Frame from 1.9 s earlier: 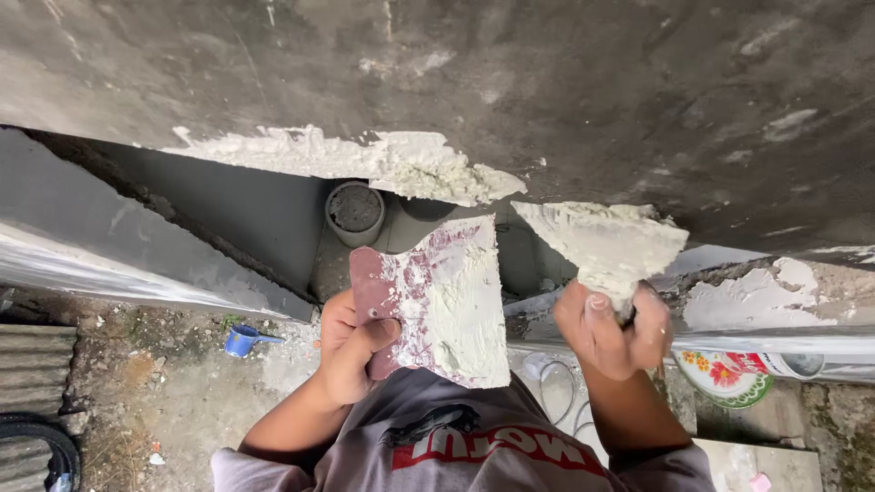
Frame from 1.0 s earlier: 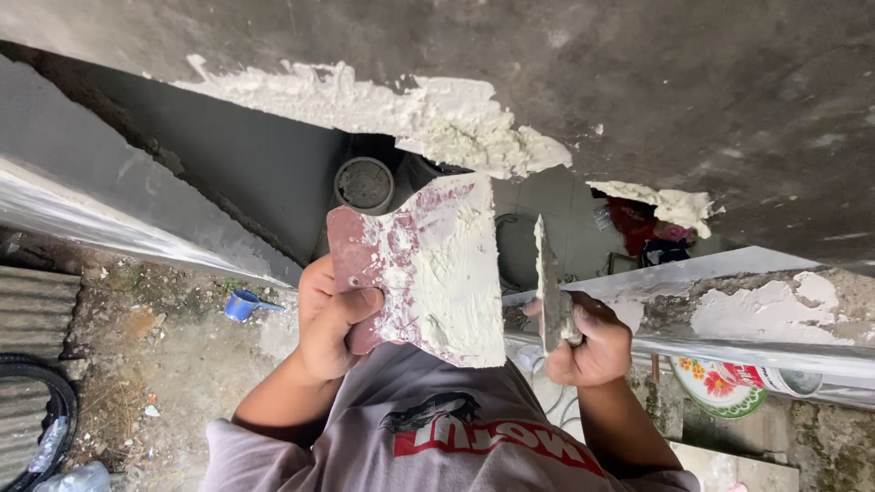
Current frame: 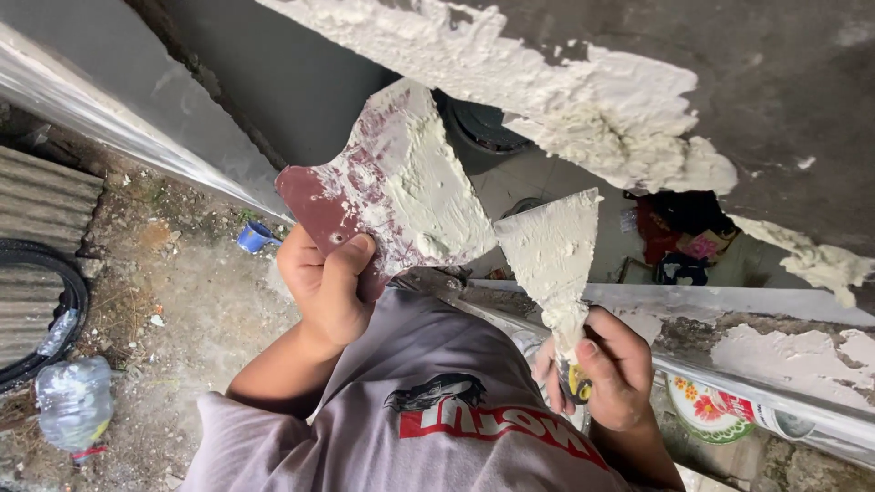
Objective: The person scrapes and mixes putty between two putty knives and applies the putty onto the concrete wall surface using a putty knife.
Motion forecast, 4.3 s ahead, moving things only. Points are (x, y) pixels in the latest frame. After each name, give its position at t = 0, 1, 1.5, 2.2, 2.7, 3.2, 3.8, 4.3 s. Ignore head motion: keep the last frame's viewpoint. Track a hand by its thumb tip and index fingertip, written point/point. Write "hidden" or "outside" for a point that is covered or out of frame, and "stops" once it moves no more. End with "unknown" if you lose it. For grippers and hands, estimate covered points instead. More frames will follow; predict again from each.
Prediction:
wide maroon putty scraper: (387, 194) (298, 244) (270, 259) (204, 281) (147, 294) (137, 310) (128, 307) (117, 317)
metal putty knife with yellow-black handle: (556, 273) (407, 220) (369, 198) (345, 184) (319, 113) (210, 69) outside outside
left hand: (356, 243)/(363, 240) (286, 296)/(291, 307) (252, 311)/(258, 321) (159, 343)/(183, 299) (82, 374)/(117, 309) (73, 384)/(110, 316) (55, 382)/(102, 313) (39, 395)/(90, 313)
right hand: (587, 337)/(551, 323) (464, 255)/(434, 273) (428, 240)/(396, 247) (411, 299)/(380, 273) (360, 317)/(352, 237) (363, 228)/(321, 161) (312, 173)/(214, 118) (280, 164)/(159, 108)

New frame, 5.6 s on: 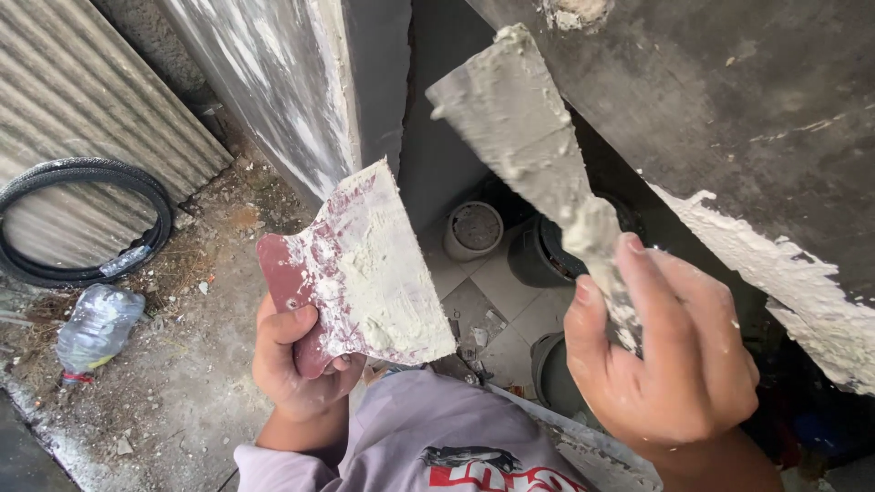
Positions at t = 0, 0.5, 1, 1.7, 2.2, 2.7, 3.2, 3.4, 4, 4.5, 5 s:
wide maroon putty scraper: (355, 276) (375, 268) (400, 238) (331, 182) (335, 191) (339, 191) (342, 193) (357, 204) (394, 223) (393, 230) (405, 225)
metal putty knife with yellow-black handle: (547, 171) (622, 119) (580, 173) (508, 273) (522, 272) (520, 263) (500, 279) (491, 270) (475, 264) (538, 274) (581, 161)
left hand: (295, 309)/(329, 263) (318, 299)/(354, 246) (333, 275)/(374, 219) (321, 253)/(324, 234) (327, 261)/(323, 241) (330, 261)/(332, 241) (345, 264)/(358, 259) (361, 274)/(369, 268) (400, 283)/(403, 290) (390, 289)/(397, 300) (379, 282)/(390, 275)
right hand: (591, 274)/(627, 244) (631, 257)/(643, 215) (618, 284)/(667, 258) (586, 358)/(561, 326) (585, 357)/(568, 328) (568, 346)/(571, 318) (571, 354)/(550, 330) (563, 342)/(543, 322) (537, 326)/(515, 316) (557, 354)/(578, 313) (602, 297)/(609, 273)

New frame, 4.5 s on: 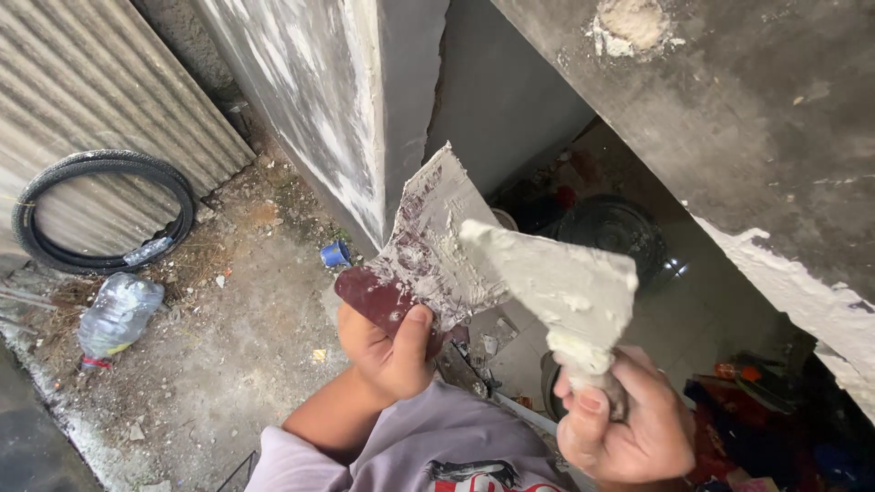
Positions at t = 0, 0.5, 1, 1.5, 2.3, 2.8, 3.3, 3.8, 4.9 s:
wide maroon putty scraper: (424, 249) (434, 242) (417, 254) (413, 255) (407, 251) (413, 248) (411, 253) (396, 245) (428, 289)
metal putty knife with yellow-black handle: (571, 303) (626, 194) (627, 203) (637, 181) (633, 198) (627, 178) (623, 183) (578, 223) (587, 338)
left hand: (418, 309)/(424, 320) (406, 299)/(417, 292) (385, 309)/(398, 285) (380, 312)/(394, 284) (375, 309)/(388, 276) (378, 306)/(394, 275) (375, 312)/(394, 275) (347, 290)/(372, 245) (368, 292)/(403, 257)
right hand: (590, 389)/(612, 347) (642, 335)/(653, 313) (629, 345)/(636, 314) (627, 339)/(629, 302) (636, 348)/(641, 314) (640, 352)/(641, 313) (647, 354)/(643, 311) (614, 364)/(673, 327) (612, 389)/(577, 358)

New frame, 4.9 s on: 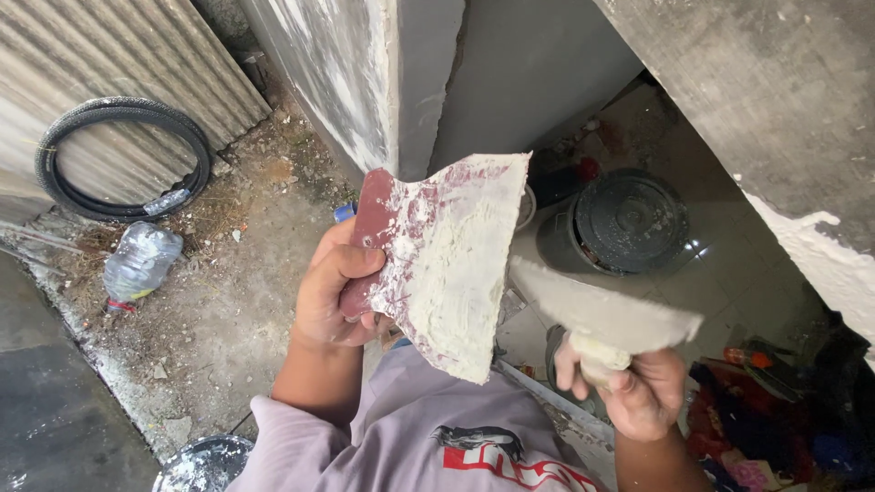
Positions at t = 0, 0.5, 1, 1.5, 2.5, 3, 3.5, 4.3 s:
wide maroon putty scraper: (435, 260) (423, 272) (364, 201) (414, 251) (451, 238) (460, 242) (445, 251) (451, 252)
metal putty knife with yellow-black handle: (602, 321) (514, 326) (565, 298) (543, 283) (644, 270) (699, 155) (716, 170) (713, 107)
left hand: (370, 259)/(411, 224) (366, 266)/(419, 224) (331, 259)/(339, 233) (390, 308)/(397, 322) (407, 283)/(415, 269) (405, 277)/(424, 250) (391, 280)/(416, 250) (394, 278)/(420, 249)
right hand: (623, 377)/(588, 341) (580, 342)/(535, 359) (634, 361)/(572, 363) (612, 343)/(553, 342) (647, 366)/(699, 328) (696, 314)/(720, 284) (690, 345)/(756, 309) (693, 321)/(723, 271)

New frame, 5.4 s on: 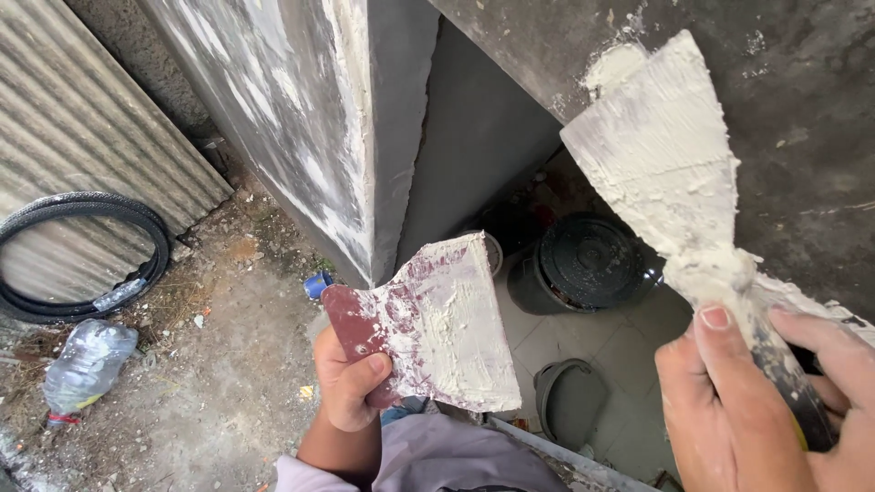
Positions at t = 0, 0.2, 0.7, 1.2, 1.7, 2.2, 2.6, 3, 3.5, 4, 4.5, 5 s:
wide maroon putty scraper: (429, 328) (430, 327) (427, 330) (432, 335) (431, 334) (442, 341) (452, 324) (417, 271) (424, 259) (454, 278) (489, 286) (457, 292)
metal putty knife with yellow-black handle: (677, 191) (655, 161) (650, 153) (655, 149) (677, 185) (593, 360) (555, 354) (585, 322) (536, 342) (542, 332) (547, 326) (553, 323)
left hand: (376, 362)/(399, 318) (377, 360)/(403, 320) (375, 361)/(401, 328) (382, 363)/(406, 334) (381, 363)/(404, 324) (375, 355)/(420, 310) (389, 338)/(425, 297) (380, 311)/(386, 277) (424, 321)/(439, 328) (459, 336)/(467, 348) (487, 336)/(485, 343) (443, 341)/(446, 358)
right hand: (700, 335)/(706, 297) (683, 338)/(685, 292) (674, 342)/(669, 297) (756, 304)/(690, 315) (703, 358)/(722, 340) (631, 413)/(649, 360) (580, 383)/(596, 345) (597, 373)/(576, 360) (587, 398)/(549, 417) (588, 384)/(546, 398) (590, 374)/(551, 398) (594, 374)/(551, 371)

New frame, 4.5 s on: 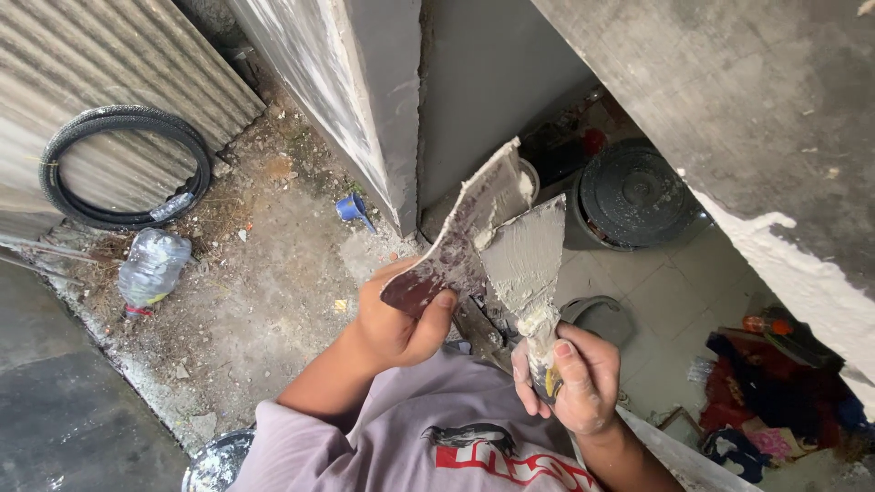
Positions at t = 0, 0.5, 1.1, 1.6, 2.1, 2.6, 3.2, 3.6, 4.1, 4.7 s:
wide maroon putty scraper: (455, 232) (418, 236) (388, 254) (410, 250) (410, 254) (399, 261) stops
metal putty knife with yellow-black handle: (530, 280) (537, 278) (534, 286) (638, 198) (649, 118) (604, 123) (647, 104) (655, 104) (664, 72) (633, 136)
left hand: (447, 291)/(444, 298) (397, 292)/(400, 310) (352, 291)/(353, 288) (360, 285)/(377, 262) (361, 280)/(376, 262) (350, 286)/(372, 263) (351, 284)/(371, 261) (346, 282)/(369, 258) (351, 283)/(376, 258) (342, 281)/(370, 257)
right hand: (568, 341)/(524, 358) (574, 340)/(529, 329) (555, 356)/(522, 339) (642, 357)/(667, 349) (660, 324)/(677, 278) (636, 310)/(631, 270) (660, 317)/(664, 271) (658, 336)/(665, 276) (664, 325)/(670, 270) (655, 346)/(655, 290)

